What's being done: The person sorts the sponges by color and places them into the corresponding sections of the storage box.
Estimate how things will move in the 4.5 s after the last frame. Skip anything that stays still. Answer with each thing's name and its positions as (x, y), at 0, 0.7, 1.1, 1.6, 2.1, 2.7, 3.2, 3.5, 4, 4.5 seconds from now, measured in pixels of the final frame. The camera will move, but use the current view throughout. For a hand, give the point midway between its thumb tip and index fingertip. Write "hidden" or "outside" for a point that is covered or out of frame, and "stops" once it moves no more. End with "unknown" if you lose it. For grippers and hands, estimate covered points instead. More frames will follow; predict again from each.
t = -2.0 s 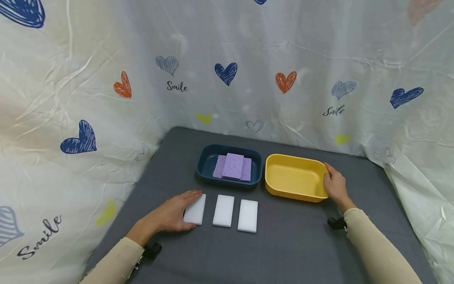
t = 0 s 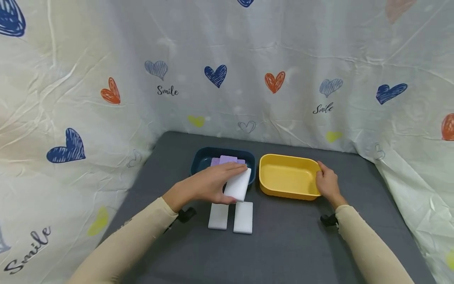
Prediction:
white sponge: (237, 184) (258, 177) (263, 173) (273, 169) (280, 169) (285, 173) (290, 177) (292, 179) stops
left hand: (229, 183) (249, 175) (253, 171) (264, 167) (269, 167) (275, 172) (280, 175) stops

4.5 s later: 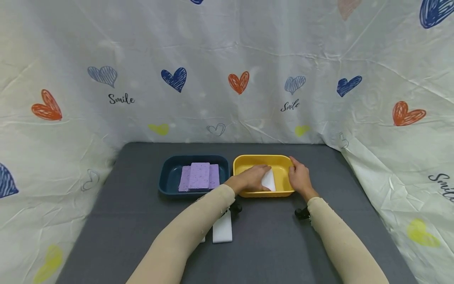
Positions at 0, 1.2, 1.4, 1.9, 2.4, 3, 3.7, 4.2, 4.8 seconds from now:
left hand: (257, 177) (253, 175) (252, 177) (248, 179) (247, 184) (241, 191) (238, 203) (230, 209) (219, 214)

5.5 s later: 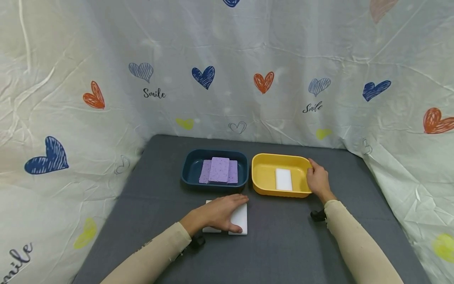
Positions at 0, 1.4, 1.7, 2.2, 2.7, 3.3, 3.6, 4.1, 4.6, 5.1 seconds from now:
white sponge: (239, 219) (239, 220) (239, 220) (244, 217) (250, 211) (256, 200) (259, 192) (263, 181) (266, 175) (268, 172)
left hand: (232, 212) (230, 217) (231, 216) (236, 213) (241, 208) (247, 197) (250, 190) (253, 178) (256, 172) (258, 169)

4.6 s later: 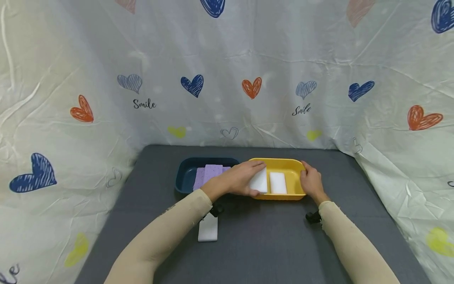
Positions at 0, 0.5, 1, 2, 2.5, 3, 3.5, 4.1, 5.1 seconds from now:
left hand: (249, 177) (251, 173) (253, 173) (252, 176) (252, 178) (253, 179) (253, 179) (254, 176) (260, 177)

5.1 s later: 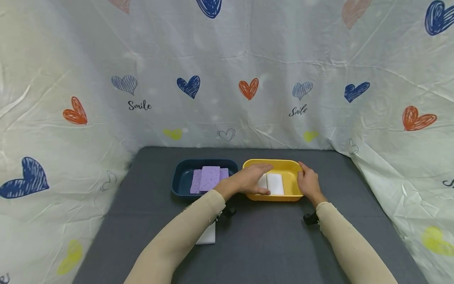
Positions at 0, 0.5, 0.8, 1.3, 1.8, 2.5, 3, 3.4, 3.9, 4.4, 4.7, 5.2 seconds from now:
left hand: (257, 178) (261, 184) (259, 189) (255, 199) (250, 207) (239, 212) (226, 215) (218, 217) (208, 218) (202, 221) stops

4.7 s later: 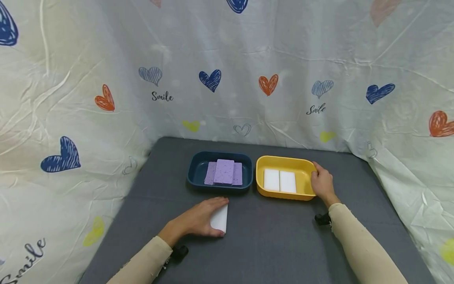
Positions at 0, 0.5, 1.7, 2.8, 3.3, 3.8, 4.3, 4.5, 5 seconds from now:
white sponge: (219, 218) (222, 217) (248, 208) (268, 184) (279, 178) (283, 176) stops
left hand: (214, 214) (216, 214) (238, 206) (259, 182) (267, 175) (271, 174) stops

